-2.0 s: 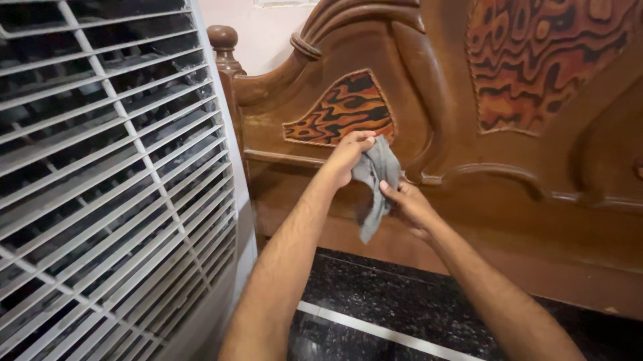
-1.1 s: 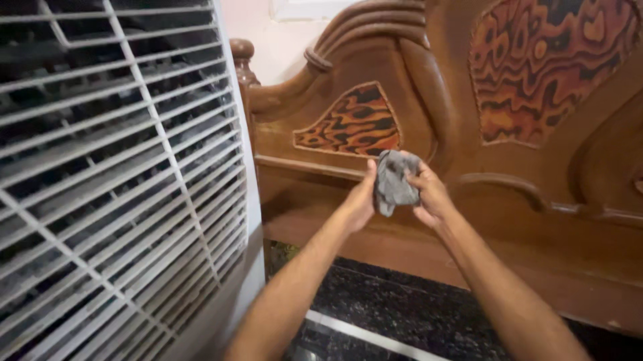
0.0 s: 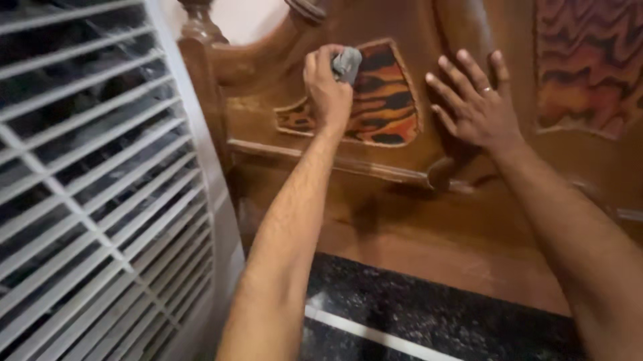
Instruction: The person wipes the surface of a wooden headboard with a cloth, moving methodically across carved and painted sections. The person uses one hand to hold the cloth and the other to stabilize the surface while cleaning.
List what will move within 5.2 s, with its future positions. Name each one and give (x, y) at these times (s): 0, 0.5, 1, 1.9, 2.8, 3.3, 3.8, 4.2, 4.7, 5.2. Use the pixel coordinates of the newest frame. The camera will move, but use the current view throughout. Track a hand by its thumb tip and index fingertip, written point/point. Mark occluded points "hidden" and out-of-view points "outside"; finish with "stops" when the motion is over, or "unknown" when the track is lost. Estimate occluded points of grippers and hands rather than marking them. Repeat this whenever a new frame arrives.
grey cleaning cloth: (347, 63) (387, 75) (401, 116) (376, 123) (326, 136) (393, 163) (333, 152) (259, 141) (333, 155) (402, 168)
left hand: (342, 76)/(343, 54) (382, 94)/(389, 65) (390, 137)/(396, 128) (388, 157)/(382, 127) (352, 166)/(340, 139) (384, 186)/(401, 170) (323, 161)/(331, 150) (255, 139)/(260, 142) (326, 163)/(331, 156) (392, 177)/(402, 162)
right hand: (439, 108)/(433, 77) (434, 113)/(428, 83) (434, 114)/(428, 84) (432, 116)/(426, 85) (431, 117)/(424, 86) (432, 116)/(425, 85) (432, 112)/(427, 85) (432, 113)/(426, 85) (432, 115)/(426, 88) (440, 117)/(437, 90)

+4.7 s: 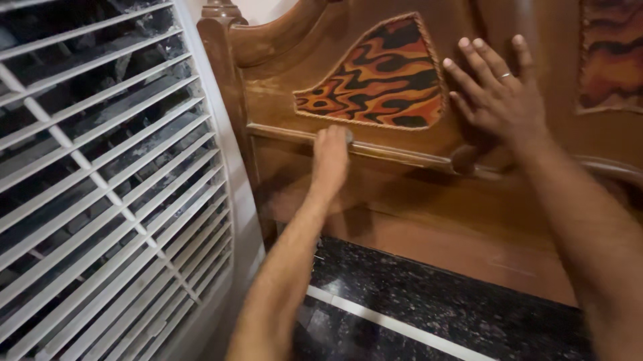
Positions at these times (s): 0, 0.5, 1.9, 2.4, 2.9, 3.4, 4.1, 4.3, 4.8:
grey cleaning cloth: (347, 135) (420, 149) (448, 155) (412, 156) (405, 129) (392, 112) (344, 63) (354, 12) outside
left hand: (339, 143)/(345, 136) (409, 158)/(420, 143) (431, 176)/(453, 161) (401, 155)/(404, 140) (389, 147)/(393, 135) (391, 141)/(366, 82) (402, 153)/(366, 87) (405, 152)/(366, 85) (405, 152)/(363, 82)
right hand: (456, 91)/(451, 59) (465, 93)/(463, 62) (468, 109)/(458, 76) (461, 116)/(459, 83) (400, 166)/(399, 137) (431, 137)/(404, 118) (364, 79)/(352, 56) (382, 48)/(361, 25) outside

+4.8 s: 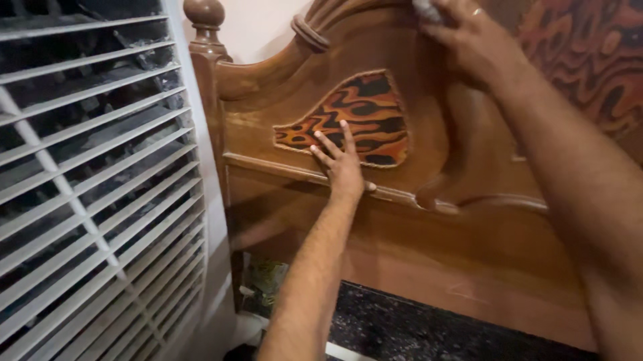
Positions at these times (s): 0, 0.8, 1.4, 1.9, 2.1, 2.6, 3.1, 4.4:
grey cleaning cloth: (426, 10) (421, 185) (469, 106) outside outside (503, 131) (560, 111) (530, 19)
left hand: (376, 185)/(339, 122) (381, 188)/(345, 124) (414, 148)/(413, 74) (423, 148)/(426, 64) (415, 131)/(426, 49) (417, 120)/(434, 56) (417, 121)/(433, 72) (418, 129)/(431, 75)
right hand: (451, 50)/(427, 26) (443, 211)/(427, 190) (486, 139)/(467, 111) (466, 25)/outside (510, 33)/outside (518, 168)/(500, 145) (575, 146)/(572, 110) (550, 29)/outside

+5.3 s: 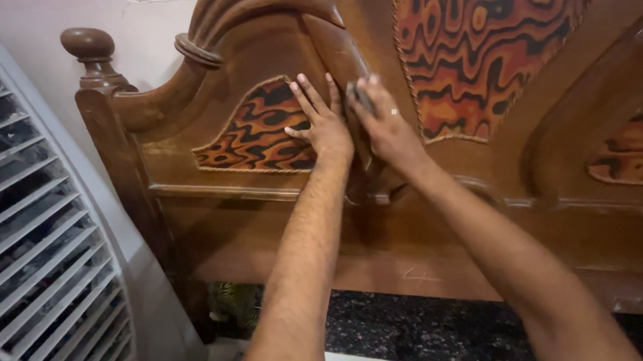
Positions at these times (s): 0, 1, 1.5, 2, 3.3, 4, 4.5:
grey cleaning cloth: (361, 97) (346, 66) (338, 49) (375, 116) (494, 121) (440, 162) (592, 60)
left hand: (331, 123)/(329, 72) (345, 124)/(331, 74) (332, 123)/(331, 70) (332, 120)/(330, 70) (337, 129)/(333, 68) (337, 134)/(333, 72) (338, 136)/(334, 66)

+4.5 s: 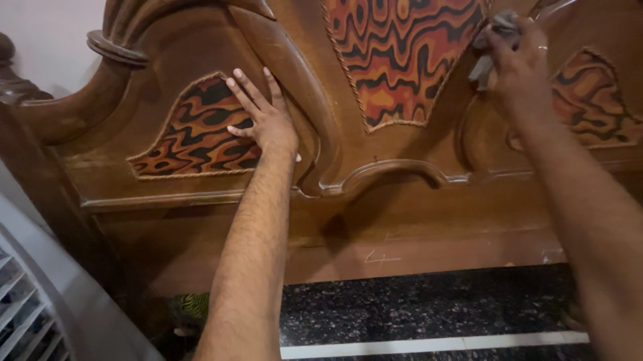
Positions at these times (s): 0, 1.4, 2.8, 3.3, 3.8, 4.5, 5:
grey cleaning cloth: (494, 42) (421, 5) (339, 64) (308, 51) (312, 55) outside outside
left hand: (279, 133)/(262, 63) (271, 122)/(263, 68) (273, 122)/(263, 68) (271, 123)/(260, 70) (305, 90)/(307, 88) (232, 0)/outside (164, 7)/outside
right hand: (492, 70)/(490, 44) (426, 32)/(427, 2) (349, 103)/(331, 66) (322, 84)/(303, 61) (325, 77)/(332, 34) (315, 81)/(329, 33) (314, 80)/(320, 37)

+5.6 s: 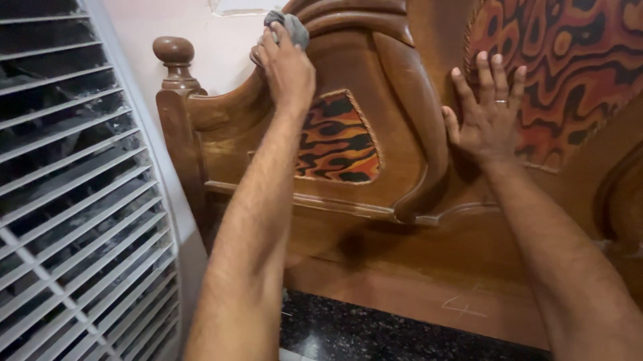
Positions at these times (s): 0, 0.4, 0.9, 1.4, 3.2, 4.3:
grey cleaning cloth: (289, 28) (426, 16) (282, 27) (402, 18) hidden (356, 31)
left hand: (294, 43)/(274, 18) (407, 32)/(415, 10) (294, 40)/(268, 19) (410, 37)/(412, 9) (407, 42)/(405, 31) (414, 45)/(400, 24)

